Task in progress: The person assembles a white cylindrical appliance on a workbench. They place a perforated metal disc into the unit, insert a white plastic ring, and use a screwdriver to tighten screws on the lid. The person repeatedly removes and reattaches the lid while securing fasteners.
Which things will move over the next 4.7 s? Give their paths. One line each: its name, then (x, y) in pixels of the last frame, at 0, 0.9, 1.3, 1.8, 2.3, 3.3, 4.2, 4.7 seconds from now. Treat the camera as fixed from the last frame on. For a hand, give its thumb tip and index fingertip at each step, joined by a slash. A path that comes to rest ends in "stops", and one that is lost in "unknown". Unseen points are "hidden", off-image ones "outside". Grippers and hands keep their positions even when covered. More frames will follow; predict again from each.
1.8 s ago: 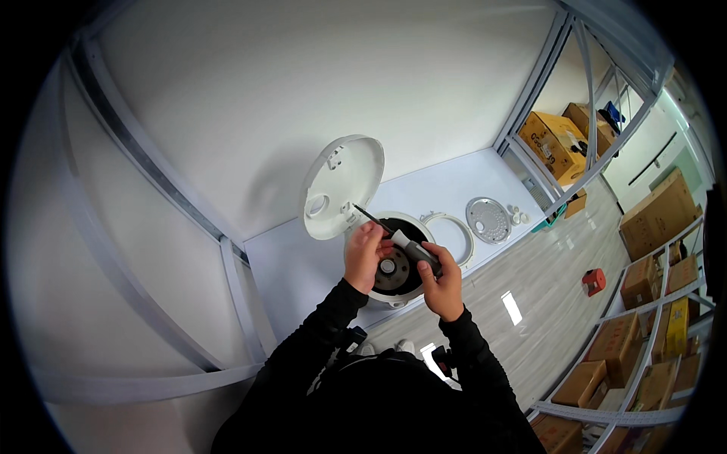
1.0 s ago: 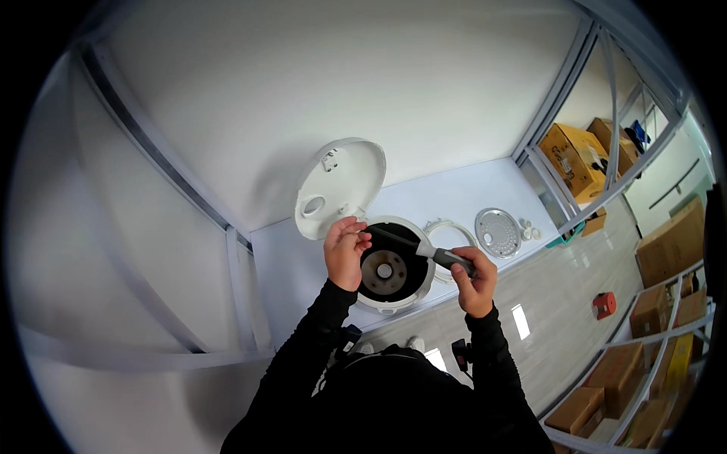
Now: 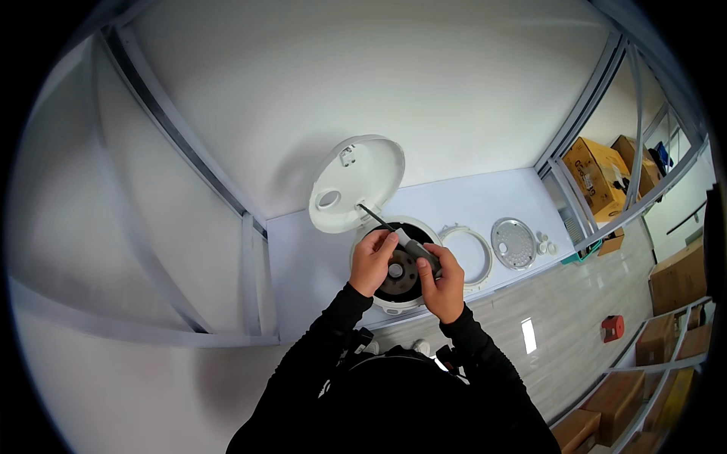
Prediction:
left hand: (394, 234)/(396, 239) (394, 233)/(394, 246) (396, 232)/(404, 245) (395, 233)/(397, 249) (394, 234)/(389, 253) (401, 239)/(397, 255) (403, 237)/(399, 253) (372, 217)/(381, 227)
right hand: (421, 260)/(426, 248) (412, 269)/(418, 249) (409, 270)/(419, 253) (410, 273)/(418, 255) (414, 269)/(423, 254) (414, 273)/(426, 253) (412, 273)/(421, 255) (429, 274)/(437, 260)

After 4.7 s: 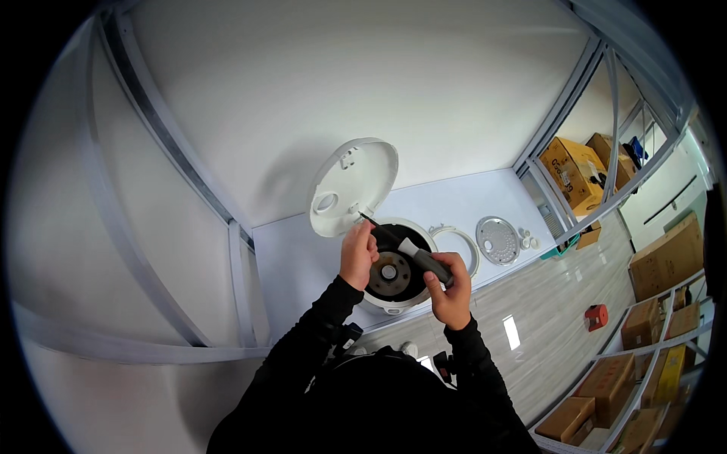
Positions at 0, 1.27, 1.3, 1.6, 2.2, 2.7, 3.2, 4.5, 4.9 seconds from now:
gray-handled screwdriver: (407, 246) (460, 264) (460, 266) (444, 266) (412, 212) (396, 204) stops
left hand: (364, 221)/(373, 230) (395, 248)/(403, 259) (397, 249)/(405, 261) (409, 248)/(417, 250) (406, 214)/(410, 230) (395, 207)/(397, 220) (397, 209)/(400, 222) (398, 213)/(400, 222) (388, 199)/(390, 221)
right hand: (426, 272)/(432, 258) (485, 280)/(488, 265) (485, 281)/(488, 266) (469, 283)/(470, 257) (434, 249)/(443, 223) (415, 238)/(422, 216) (416, 239)/(424, 218) (417, 238)/(425, 216) (413, 242)/(416, 217)

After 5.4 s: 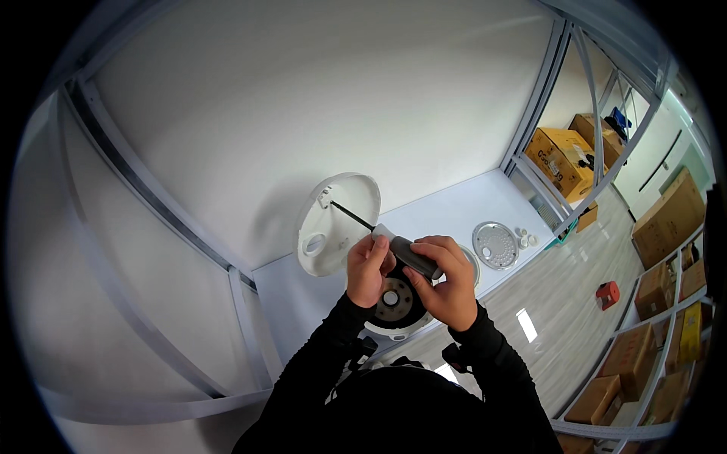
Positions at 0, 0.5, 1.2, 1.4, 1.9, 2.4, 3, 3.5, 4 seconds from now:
gray-handled screwdriver: (383, 234) (380, 236) (382, 234) (380, 234) (386, 236) (386, 235) (391, 236) (400, 243) (435, 267)
left hand: (379, 236)/(385, 250) (379, 236)/(390, 243) (384, 235)/(386, 247) (380, 234)/(383, 244) (383, 233)/(390, 240) (382, 232)/(390, 241) (385, 233)/(396, 226) (345, 230)/(363, 226) (356, 237)/(371, 244)
right hand: (409, 267)/(418, 243) (405, 270)/(416, 240) (407, 273)/(418, 237) (405, 275)/(416, 239) (408, 270)/(420, 242) (411, 268)/(422, 240) (416, 270)/(420, 249) (429, 272)/(432, 254) (467, 286)/(469, 268)

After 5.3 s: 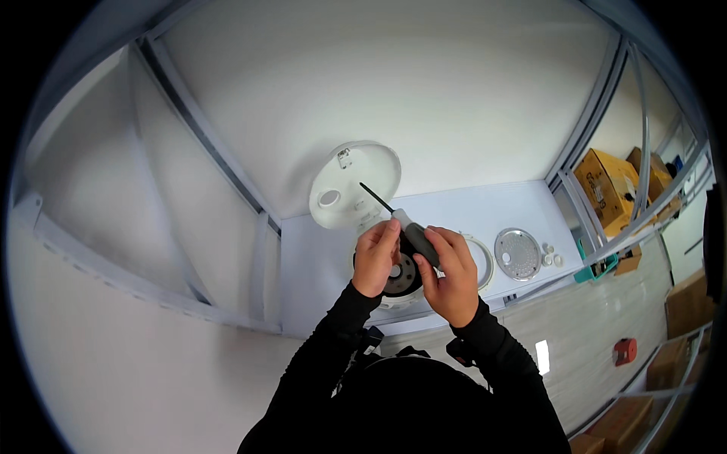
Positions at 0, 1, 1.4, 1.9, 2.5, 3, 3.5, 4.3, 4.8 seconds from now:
gray-handled screwdriver: (401, 219) (384, 206) (378, 203) (384, 200) stops
left hand: (392, 221)/(401, 235) (379, 203)/(380, 221) (369, 199)/(371, 222) (373, 195)/(393, 200) (375, 194)/(393, 201) (382, 198)/(396, 203) (380, 197)/(393, 207) (386, 204)/(398, 205) (388, 204)/(400, 207)
right hand: (420, 257)/(428, 231) (395, 239)/(407, 217) (394, 238)/(390, 217) (401, 236)/(412, 209) (404, 245)/(413, 216) (402, 238)/(417, 218) (405, 242)/(421, 218) (398, 239)/(414, 215) (399, 240)/(414, 217)

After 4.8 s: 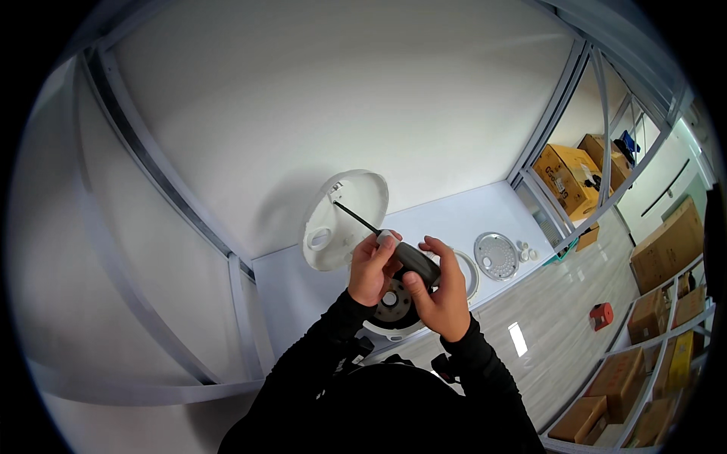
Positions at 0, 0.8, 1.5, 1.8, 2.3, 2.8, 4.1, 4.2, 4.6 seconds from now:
gray-handled screwdriver: (386, 239) (389, 242) (410, 248) (445, 272) (540, 276) (531, 274) (503, 230) (505, 228) (501, 216)
left hand: (387, 236)/(398, 237) (389, 239)/(399, 234) (356, 230)/(382, 227) (371, 235)/(391, 238) (458, 275)/(463, 274) (449, 296)/(447, 294) (443, 280)/(445, 277) (445, 281)/(448, 275) (465, 280)/(466, 273)
right hand: (410, 274)/(423, 249) (411, 276)/(418, 254) (431, 281)/(436, 265) (469, 296)/(474, 282) (554, 294)/(560, 282) (545, 286)/(548, 275) (520, 236)/(519, 225) (523, 233)/(522, 221) (509, 243)/(493, 234)

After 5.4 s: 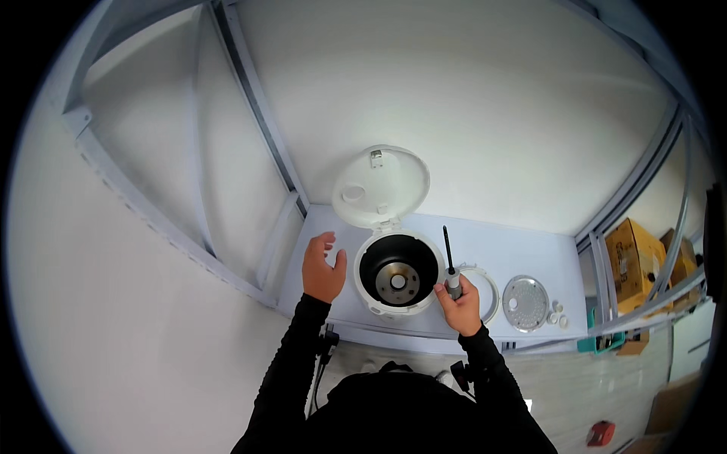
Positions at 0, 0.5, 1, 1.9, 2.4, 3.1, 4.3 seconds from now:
gray-handled screwdriver: (452, 274) (458, 289) (476, 286) (441, 288) (437, 284) (441, 281) (410, 206)
white hinged rice cooker lid: (381, 186) (382, 188) (400, 246) (401, 271) (404, 268) (404, 268) (385, 202)
curved white plastic lid handle: hidden hidden (400, 231) (401, 256) (394, 248) (382, 236) (338, 260)
left hand: (343, 253)/(333, 234) (350, 211)/(331, 180) (364, 264)/(371, 245) (414, 284)/(391, 254) (415, 275)/(391, 248) (382, 265)/(361, 238) (327, 288)/(327, 263)
right hand: (438, 286)/(445, 291) (439, 295)/(446, 301) (448, 290)/(451, 280) (427, 306)/(428, 284) (424, 303)/(425, 281) (429, 296)/(433, 273) (397, 220)/(409, 183)

